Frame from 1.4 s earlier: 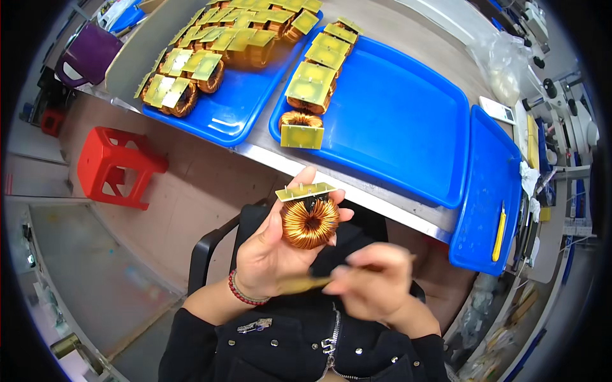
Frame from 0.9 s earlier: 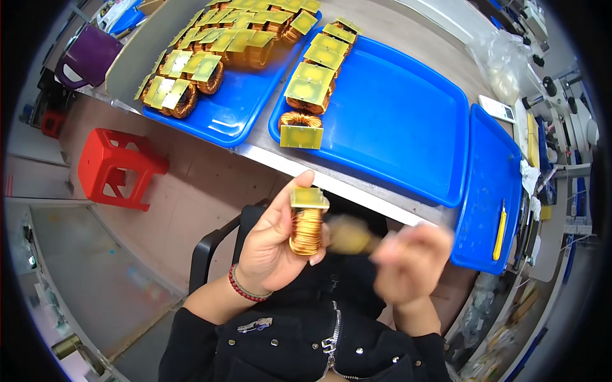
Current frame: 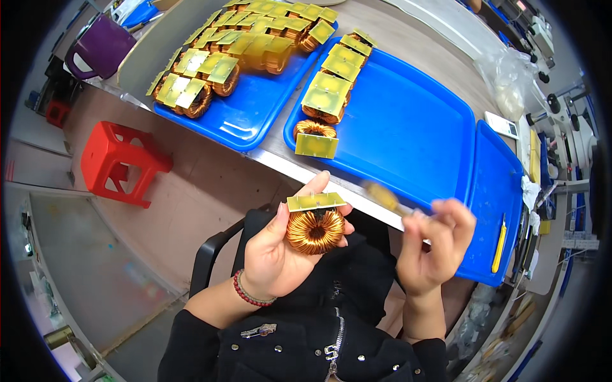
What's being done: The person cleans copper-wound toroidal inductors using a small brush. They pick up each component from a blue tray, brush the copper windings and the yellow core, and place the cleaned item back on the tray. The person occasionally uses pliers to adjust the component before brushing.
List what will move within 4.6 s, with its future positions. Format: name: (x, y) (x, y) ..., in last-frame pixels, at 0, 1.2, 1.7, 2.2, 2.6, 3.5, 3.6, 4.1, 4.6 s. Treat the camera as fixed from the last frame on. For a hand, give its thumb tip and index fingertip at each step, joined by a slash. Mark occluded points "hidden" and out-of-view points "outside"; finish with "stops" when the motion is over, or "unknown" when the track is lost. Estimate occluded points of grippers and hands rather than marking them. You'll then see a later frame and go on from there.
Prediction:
copper toroidal inductor with yellow base: (315, 225) (313, 229) (314, 222) (312, 216) (313, 220) (323, 235) (329, 238) (306, 211) (312, 217)
small yellow-handled brush: (413, 218) (362, 311) (359, 307) (349, 312) (334, 294) (370, 290) (375, 281) (382, 292) (365, 267)
left hand: (278, 200)/(321, 175) (266, 208)/(318, 176) (272, 208)/(321, 177) (271, 214)/(311, 170) (271, 212)/(312, 171) (284, 208)/(330, 183) (296, 208)/(341, 189) (275, 180)/(321, 165) (275, 191)/(320, 170)
right hand: (406, 216)/(414, 216) (332, 297)/(334, 290) (305, 327)/(353, 319) (306, 321)/(341, 313) (288, 303)/(325, 294) (319, 301)/(364, 291) (330, 292)/(366, 279) (344, 312)/(373, 298) (364, 244)/(367, 253)

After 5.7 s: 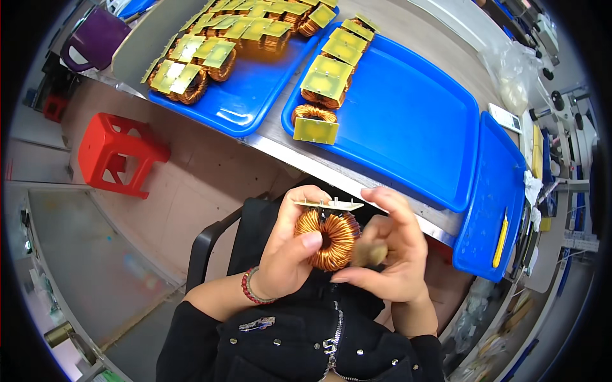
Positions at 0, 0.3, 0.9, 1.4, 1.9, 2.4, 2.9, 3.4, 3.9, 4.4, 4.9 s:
copper toroidal inductor with yellow base: (328, 236) (326, 236) (334, 213) (298, 199) (360, 118) (384, 52) (384, 47) stops
small yellow-handled brush: (375, 252) (393, 253) (388, 218) (357, 204) (396, 148) (417, 68) (425, 84) (371, 209) (408, 273) (436, 245) (492, 219)
copper toroidal inductor with yellow base: (190, 83) (190, 83) (190, 83) (190, 83) (190, 83) (189, 85) (247, 99) (277, 221) (358, 238) (365, 233) (419, 210)
left hand: (313, 225)/(311, 192) (306, 229)/(330, 196) (337, 281)/(329, 184) (314, 223)/(281, 186) (370, 153)/(374, 73) (231, 87)/(221, 55) (245, 127)/(212, 82) (270, 241)/(215, 171) (346, 248)/(341, 196) (340, 219)/(381, 198) (426, 239)/(417, 171)
right hand: (338, 276)/(371, 194) (334, 272)/(355, 199) (323, 253)/(346, 176) (362, 196)/(328, 180) (364, 149)/(368, 108) (397, 51)/(399, 54) (407, 85)/(404, 72) (360, 214)/(370, 207) (336, 265)/(370, 209) (415, 257)/(442, 216) (505, 243)/(518, 237)

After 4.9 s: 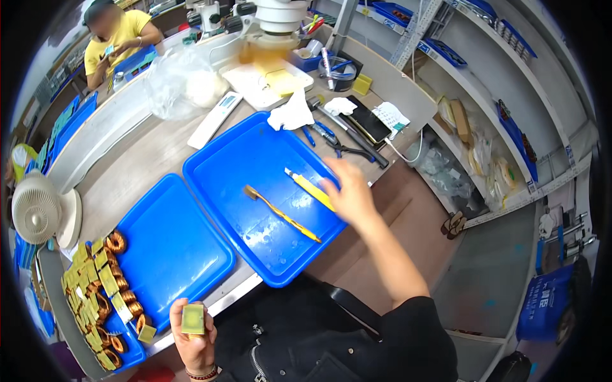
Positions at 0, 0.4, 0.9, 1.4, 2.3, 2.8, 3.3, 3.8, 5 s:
copper toroidal inductor with yellow base: (194, 321) (214, 297) (226, 297) (233, 303) (237, 310) (230, 307) (225, 305) (222, 296) (190, 305)
black pliers with blue handles: (337, 143) (337, 143) (364, 163) (264, 274) (253, 279) (250, 278) (255, 274) (259, 278) (250, 263)
left hand: (201, 339)/(180, 296) (232, 300)/(210, 272) (242, 303)/(224, 269) (246, 309)/(232, 276) (249, 313)/(234, 284) (242, 312)/(229, 280) (238, 307)/(222, 279) (232, 302)/(230, 286) (169, 293)/(209, 262)
right hand: (324, 183)/(328, 160) (349, 180)/(354, 144) (380, 172)/(374, 140) (315, 258)/(278, 245) (295, 257)/(280, 254) (292, 254)/(272, 251) (296, 256)/(266, 249) (301, 268)/(266, 260) (293, 247)/(251, 236)

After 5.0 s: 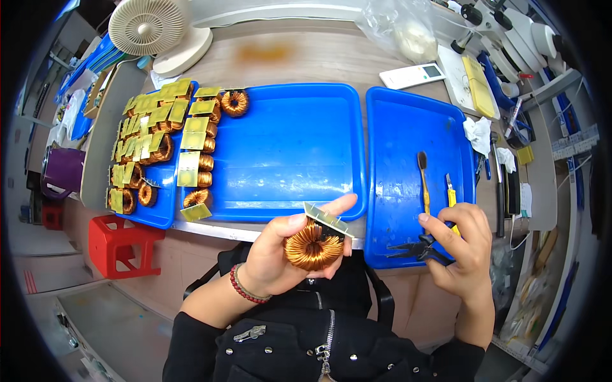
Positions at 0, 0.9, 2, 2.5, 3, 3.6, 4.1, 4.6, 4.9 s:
small yellow-handled brush: (426, 193) (426, 193) (335, 296) (307, 311) (356, 254) (349, 275) (311, 310) (336, 313) (282, 333)
copper toroidal inductor with yellow base: (316, 241) (300, 222) (290, 262) (250, 264) (250, 273) (269, 265) (264, 265) stops
black pliers with blue handles: (423, 249) (482, 206) (457, 223) stops
left hand: (300, 212)/(352, 205) (260, 192)/(318, 174) (258, 248)/(295, 228) (215, 248)/(252, 224) (228, 247)/(254, 233) (250, 249)/(284, 236) (224, 249)/(277, 225) (222, 268)/(266, 226) (223, 256)/(274, 220)
right hand: (433, 252)/(425, 220) (474, 208)/(486, 200) (337, 287)/(336, 279) (305, 309)/(299, 301) (349, 258)/(351, 246) (338, 275)/(337, 265) (309, 311)/(304, 298) (333, 318)/(332, 310) (273, 340)/(272, 327)

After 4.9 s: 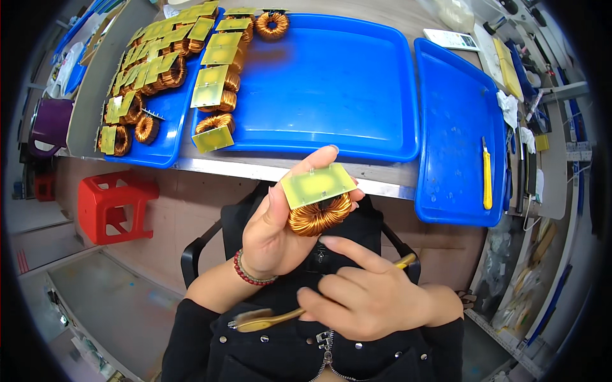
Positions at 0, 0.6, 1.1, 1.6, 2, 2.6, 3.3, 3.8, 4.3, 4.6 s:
small yellow-handled brush: (325, 301) (309, 304) (341, 277) (390, 259) (310, 288) (340, 274) (420, 199) (383, 229) (365, 221) (370, 226)
copper toroidal inductor with yellow base: (319, 201) (309, 196) (307, 198) (304, 205) (317, 203) (324, 206) (313, 208) (329, 198) (313, 196) (317, 191)
left hand: (264, 185)/(331, 144) (262, 207)/(314, 146) (250, 172)/(313, 140) (255, 174)/(314, 151) (271, 203)/(322, 160) (288, 176)/(332, 161) (276, 179)/(323, 163) (306, 177)/(334, 162) (288, 175)/(320, 158) (295, 171)/(324, 157)
right hand: (312, 311)/(313, 294) (294, 315)/(301, 296) (339, 275)/(350, 254) (385, 261)/(390, 245) (293, 304)/(299, 285) (320, 287)/(332, 275) (402, 207)/(410, 192) (380, 222)/(380, 210) (366, 216)/(366, 203) (369, 221)/(368, 209)

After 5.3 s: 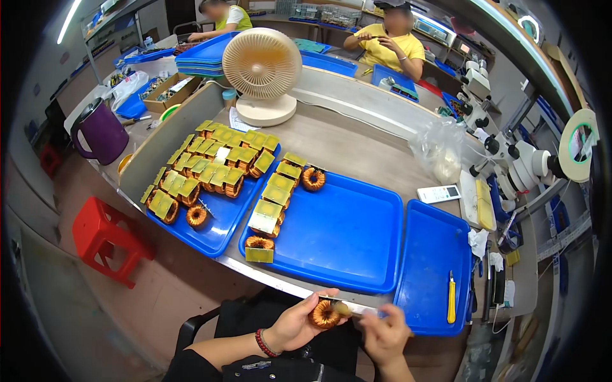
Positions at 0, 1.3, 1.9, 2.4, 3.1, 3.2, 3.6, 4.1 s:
small yellow-handled brush: (371, 321) (389, 320) (345, 308) (335, 307) (380, 303) (390, 313) (376, 323) (379, 274)
copper toroidal inductor with yellow base: (326, 311) (318, 311) (321, 311) (320, 300) (323, 317) (321, 318) (322, 318) (329, 269)
left hand: (313, 293)/(338, 292) (307, 289)/(333, 288) (306, 287)/(336, 298) (328, 315)/(306, 281) (321, 327)/(321, 306) (321, 329)/(321, 306) (323, 331)/(321, 306) (322, 271)/(325, 264)
right hand: (366, 322)/(368, 315) (384, 320)/(386, 312) (314, 328)/(338, 282) (341, 302)/(323, 294) (371, 305)/(376, 294) (378, 314)/(380, 303) (369, 320)/(371, 311) (359, 284)/(373, 277)

